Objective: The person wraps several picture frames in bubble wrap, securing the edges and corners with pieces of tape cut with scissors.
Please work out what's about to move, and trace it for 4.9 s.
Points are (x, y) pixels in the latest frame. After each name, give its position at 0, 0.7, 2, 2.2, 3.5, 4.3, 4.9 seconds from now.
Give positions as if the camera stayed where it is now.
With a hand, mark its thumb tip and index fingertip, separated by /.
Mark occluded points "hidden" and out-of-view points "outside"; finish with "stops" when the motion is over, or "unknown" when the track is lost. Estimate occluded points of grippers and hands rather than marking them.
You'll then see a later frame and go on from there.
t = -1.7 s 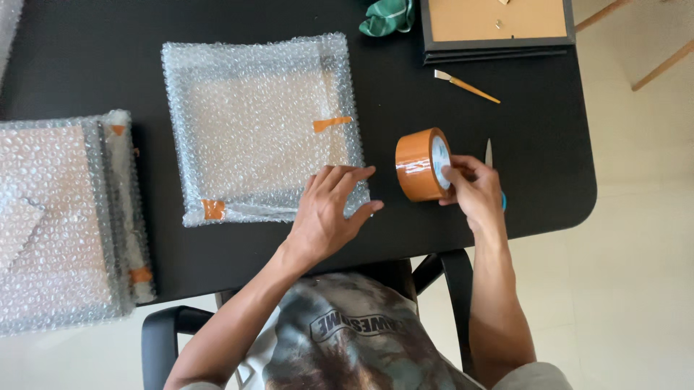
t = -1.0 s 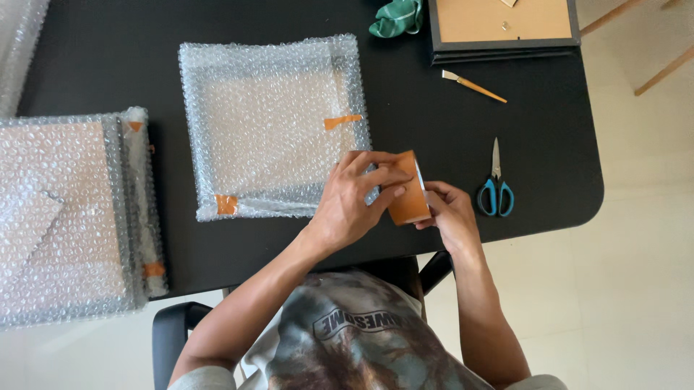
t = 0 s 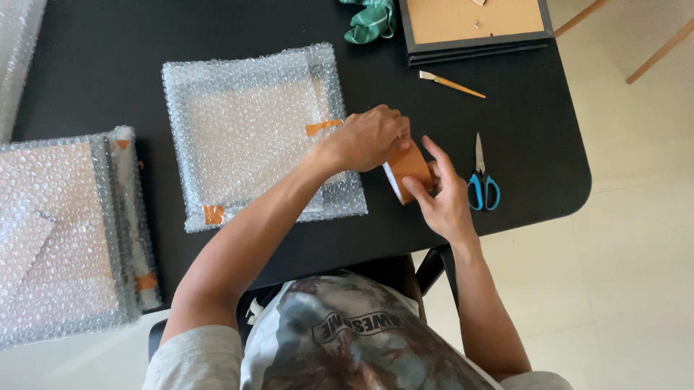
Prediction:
blue-handled scissors: (481, 177) (481, 177) (481, 177) (481, 174) (459, 164) (459, 163) (461, 168)
left hand: (402, 140)/(399, 141) (404, 142)/(406, 137) (418, 150)/(430, 121) (412, 168)/(444, 115) (411, 166)/(437, 146) (413, 168)/(432, 145) (408, 172)/(434, 145)
right hand: (406, 178)/(427, 140) (404, 173)/(418, 138) (407, 165)/(431, 136) (478, 178)/(487, 169) (471, 194)/(462, 149) (468, 178)/(457, 149) (466, 193)/(454, 152)

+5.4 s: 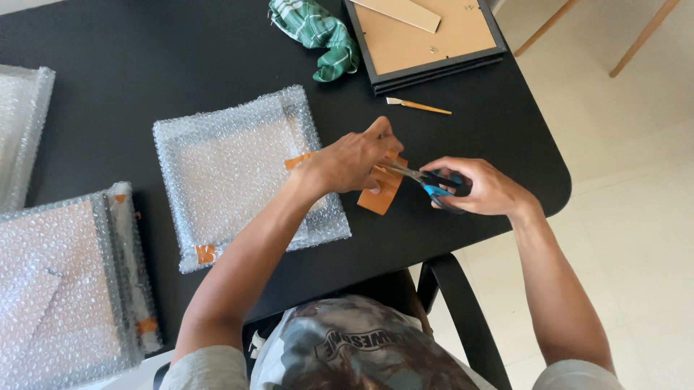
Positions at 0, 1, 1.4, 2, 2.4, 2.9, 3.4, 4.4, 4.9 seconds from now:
orange packing tape roll: (381, 188) (384, 184) (385, 183) (388, 176) (388, 173) (388, 171) (389, 170) (407, 159) (407, 159)
blue-handled scissors: (427, 181) (476, 185) stops
small piece of orange tape: hidden (385, 144) (386, 146) (386, 141) (387, 137) (395, 128) (360, 120) (295, 216) (332, 207)
left hand: (375, 189)/(398, 153) (382, 192)/(393, 129) (382, 190)/(389, 129) (384, 178)/(389, 130) (382, 167)/(381, 121) (379, 160)/(396, 98) (348, 155)/(332, 91) (271, 231)/(260, 170) (295, 242)/(297, 237)
right hand: (436, 207)/(422, 171) (391, 180)/(392, 171) (394, 170)/(398, 167) (395, 160)/(398, 160) (392, 158)/(395, 155) (393, 162)/(395, 160) (397, 166)/(431, 128) (298, 220)/(303, 215) (340, 246)/(323, 217)

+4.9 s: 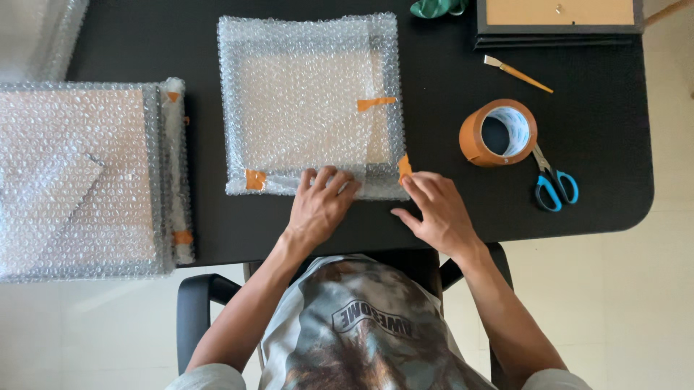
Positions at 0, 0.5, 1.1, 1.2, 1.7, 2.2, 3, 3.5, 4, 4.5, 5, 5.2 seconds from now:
bubble-wrapped picture frame: (313, 106) (310, 105) (310, 106) (309, 106) (309, 104) (308, 104) (309, 105) (307, 106) (308, 105) (315, 104) (322, 117) (332, 118)
small piece of orange tape: (404, 166) (394, 151) (391, 119) (392, 114) (398, 103) (393, 162) (390, 156) (386, 161) (389, 161) (390, 162) (283, 203) (238, 153)
left hand: (352, 193)/(355, 188) (357, 192)/(356, 189) (368, 190)/(371, 173) (367, 187)/(374, 174) (367, 172)/(374, 167) (373, 169)/(367, 167) (370, 168)/(367, 167) (369, 168)/(369, 166) (367, 174)/(372, 150) (303, 218)/(291, 198) (245, 123)/(214, 109) (284, 76)/(261, 41)
right hand: (396, 209)/(398, 175) (388, 186)/(390, 160) (389, 176)/(393, 127) (390, 175)/(394, 123) (397, 154)/(404, 111) (396, 165)/(396, 161) (388, 167)/(387, 115) (382, 142)/(399, 124) (387, 164)/(408, 131) (332, 34)/(335, 1) (384, 114)/(400, 109) (366, 171)/(373, 176)

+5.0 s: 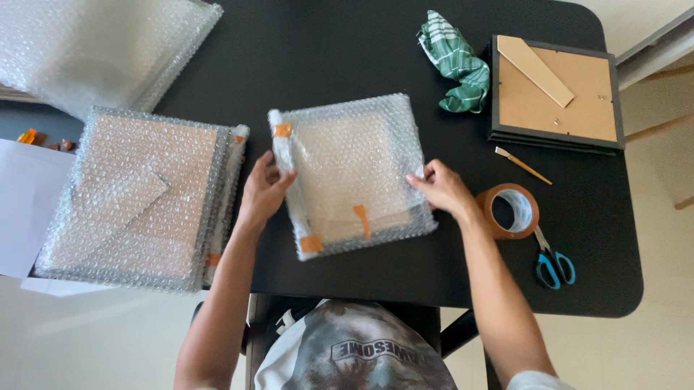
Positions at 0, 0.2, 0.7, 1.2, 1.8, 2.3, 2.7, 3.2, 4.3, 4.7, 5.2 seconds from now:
orange packing tape roll: (507, 211) (507, 211) (507, 211) (507, 211) (507, 211) (507, 211) (507, 211) (507, 211) (507, 211) (507, 211) (474, 225)
small piece of orange tape: (311, 244) (282, 194) (280, 151) (282, 124) (285, 123) (288, 126) (287, 125) (285, 125) (282, 123) (289, 123) (289, 123)
left hand: (294, 171)/(268, 155) (333, 138)/(320, 110) (366, 252)/(376, 231) (332, 237)/(341, 238) (381, 230)/(396, 212) (397, 217)/(406, 213) (397, 225)/(412, 215) (369, 226)/(383, 216) (302, 240)/(302, 227) (405, 258)/(405, 244) (472, 243)/(465, 199)
right hand: (410, 181)/(423, 179) (389, 227)/(393, 233) (374, 266)/(372, 254) (348, 259)/(340, 243) (423, 230)/(421, 202) (415, 235)/(416, 194) (434, 231)/(416, 202) (419, 228)/(411, 205) (327, 243)/(325, 240) (511, 252)/(521, 214) (490, 235)/(491, 222)

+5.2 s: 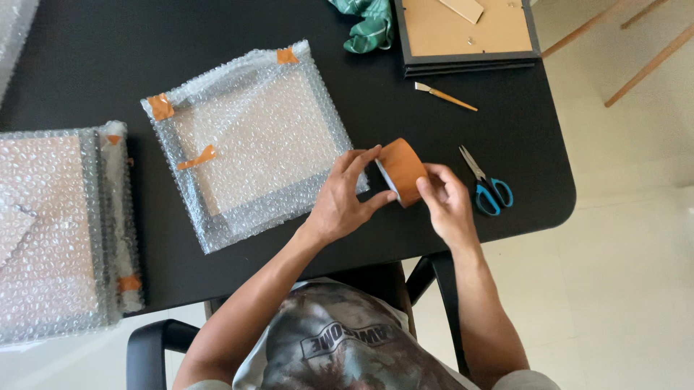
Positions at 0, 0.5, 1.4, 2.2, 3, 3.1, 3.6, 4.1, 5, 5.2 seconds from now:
orange packing tape roll: (402, 172) (393, 176) (391, 171) (386, 174) (387, 171) (388, 171) (394, 175) stops
blue-handled scissors: (487, 184) (487, 184) (487, 184) (487, 184) (487, 184) (487, 184) (487, 184) (492, 193) (468, 187) (468, 188)
left hand: (395, 195)/(379, 149) (387, 168)/(384, 163) (389, 158)/(380, 153) (381, 159)/(377, 161) (387, 147)/(385, 145) (389, 146)/(385, 144) (402, 146)/(399, 140) (405, 186)/(407, 148) (410, 183)/(425, 151) (408, 163)/(423, 144)
right hand: (415, 181)/(415, 166) (403, 187)/(406, 175) (399, 176)/(404, 168) (394, 179)/(400, 171) (397, 174)/(403, 166) (398, 172)/(403, 164) (410, 175)/(416, 169) (494, 211)/(507, 198) (467, 212)/(478, 172) (465, 212)/(478, 171)

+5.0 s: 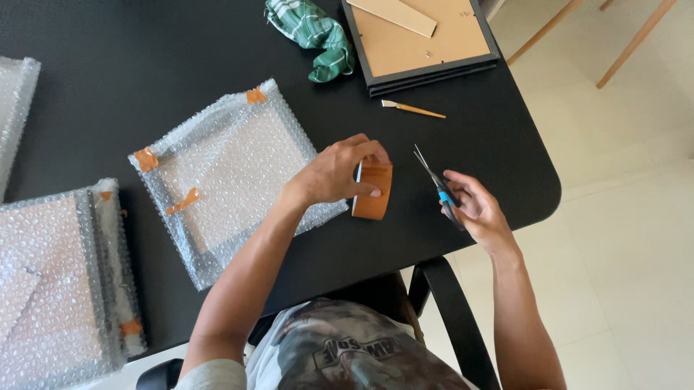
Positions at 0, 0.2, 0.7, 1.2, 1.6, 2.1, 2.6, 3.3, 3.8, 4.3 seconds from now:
blue-handled scissors: (441, 190) (440, 190) (402, 197) (399, 190) (398, 187) (397, 186) (435, 192) (421, 179) stops
left hand: (376, 194)/(386, 162) (373, 175)/(385, 155) (376, 167)/(382, 156) (376, 162)/(368, 159) (381, 184)/(380, 159) (379, 186)/(384, 155) (380, 180)/(380, 165) (379, 184)/(386, 163) stops
right hand: (442, 214)/(449, 174) (440, 214)/(448, 173) (375, 208)/(419, 176) (378, 200)/(415, 168) (378, 197)/(411, 167) (378, 196)/(409, 168) (426, 216)/(434, 176) (414, 203)/(417, 168) (417, 195)/(417, 167) (411, 204)/(413, 170)

